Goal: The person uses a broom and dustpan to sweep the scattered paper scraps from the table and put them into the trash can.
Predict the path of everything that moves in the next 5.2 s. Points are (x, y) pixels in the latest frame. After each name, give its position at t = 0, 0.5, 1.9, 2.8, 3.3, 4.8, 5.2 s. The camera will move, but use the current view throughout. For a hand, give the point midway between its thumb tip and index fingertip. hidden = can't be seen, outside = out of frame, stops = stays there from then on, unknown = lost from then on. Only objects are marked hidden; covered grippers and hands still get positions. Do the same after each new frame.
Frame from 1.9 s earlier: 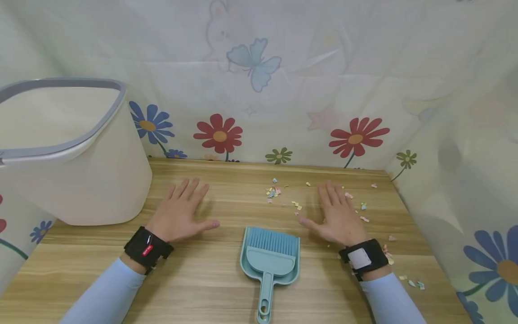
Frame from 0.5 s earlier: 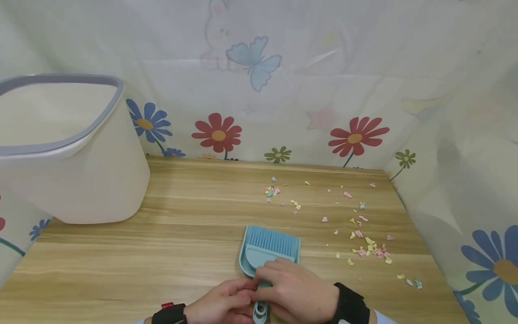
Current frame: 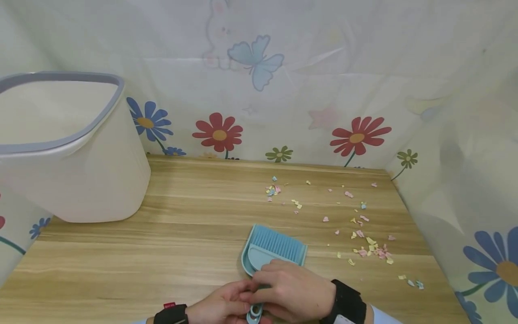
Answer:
light blue plastic dustpan: (267, 259) (268, 259) (265, 263) (258, 247) (251, 238) (245, 232) (245, 232)
small light blue hand broom: (274, 253) (274, 253) (276, 244) (289, 206) (282, 192) (312, 207) (289, 210)
bunch of pastel paper scraps: (284, 198) (284, 198) (284, 198) (284, 198) (284, 198) (284, 198) (272, 216)
left hand: (265, 293) (264, 293) (259, 286) (243, 254) (235, 244) (229, 236) (229, 236)
right hand: (258, 304) (260, 309) (283, 230) (297, 195) (291, 191) (317, 190) (293, 195)

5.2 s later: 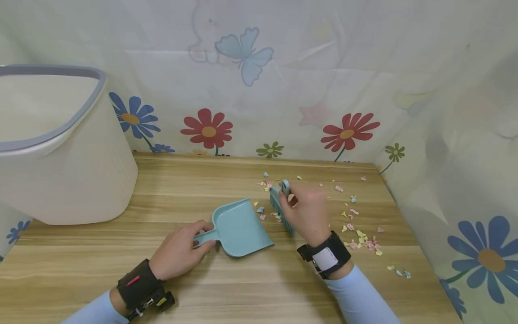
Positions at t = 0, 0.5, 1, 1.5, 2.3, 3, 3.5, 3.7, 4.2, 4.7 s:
light blue plastic dustpan: (237, 229) (237, 229) (237, 231) (237, 233) (239, 235) (239, 235) (240, 235) (238, 232) (231, 224) (202, 193)
small light blue hand broom: (281, 206) (267, 211) (281, 206) (279, 212) (267, 213) (272, 212) (270, 214) (273, 213) (289, 214) (312, 223)
bunch of pastel paper scraps: (264, 213) (259, 221) (259, 220) (259, 220) (245, 225) (245, 225) (245, 225) (243, 223) (237, 214) (208, 181)
right hand: (285, 192) (273, 195) (286, 187) (280, 195) (275, 195) (275, 198) (276, 194) (279, 193) (295, 194) (321, 199)

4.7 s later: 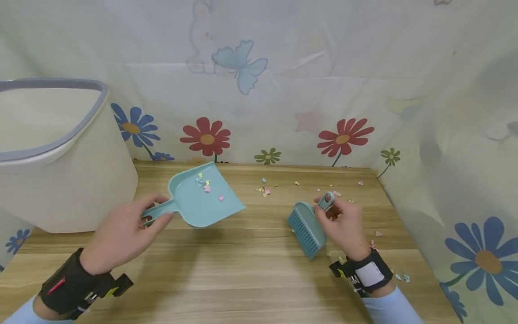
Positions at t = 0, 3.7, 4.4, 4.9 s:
light blue plastic dustpan: (200, 197) (106, 114) (207, 198) (225, 223)
left hand: (181, 208) (75, 146) (187, 209) (207, 227)

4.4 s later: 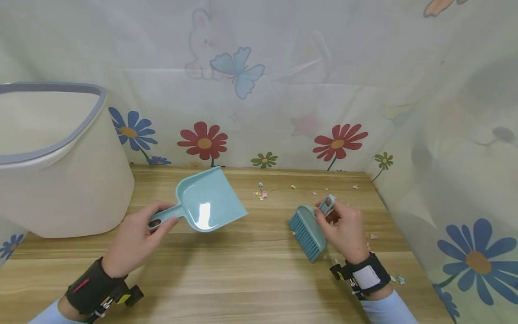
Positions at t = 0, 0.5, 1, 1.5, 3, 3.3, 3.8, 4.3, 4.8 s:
light blue plastic dustpan: (205, 202) (222, 226) (224, 231) (225, 233) (227, 234) (228, 234) (228, 234) (229, 235) (232, 237)
small light blue hand broom: (311, 229) (310, 229) (310, 229) (307, 218) (269, 209) (270, 214) (289, 182) (283, 194) (266, 215)
bunch of pastel paper scraps: (262, 193) (262, 193) (262, 193) (262, 193) hidden (271, 221) (269, 217) (269, 217) (258, 228)
left hand: (184, 212) (204, 230) (207, 235) (208, 237) (210, 241) (211, 241) (211, 241) (213, 241) (216, 243)
right hand: (320, 207) (320, 207) (320, 208) (315, 198) (279, 213) (286, 215) (298, 183) (288, 194) (268, 212)

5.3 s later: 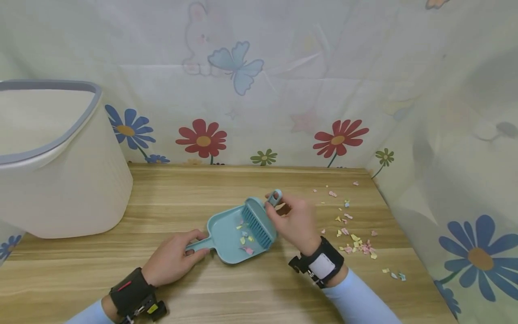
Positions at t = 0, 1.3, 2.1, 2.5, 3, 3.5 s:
light blue plastic dustpan: (233, 236) (233, 236) (230, 233) (228, 232) (220, 219) (194, 184)
small light blue hand broom: (261, 220) (262, 223) (282, 218) (300, 221) (317, 219) (316, 222)
bunch of pastel paper scraps: (245, 239) (242, 240) (237, 239) (235, 238) (228, 226) (205, 192)
left hand: (216, 242) (215, 241) (214, 239) (212, 237) (203, 225) (173, 196)
right hand: (270, 200) (266, 205) (291, 197) (311, 198) (329, 197) (328, 198)

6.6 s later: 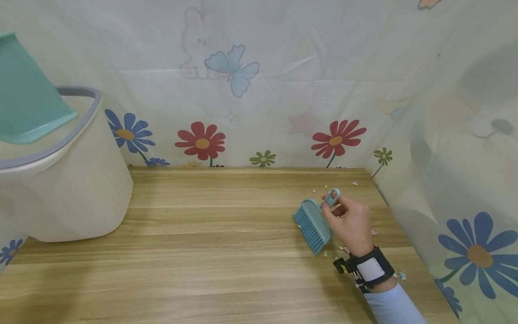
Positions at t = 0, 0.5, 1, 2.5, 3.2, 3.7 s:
light blue plastic dustpan: hidden hidden (97, 113) (228, 221) (230, 224) (230, 226)

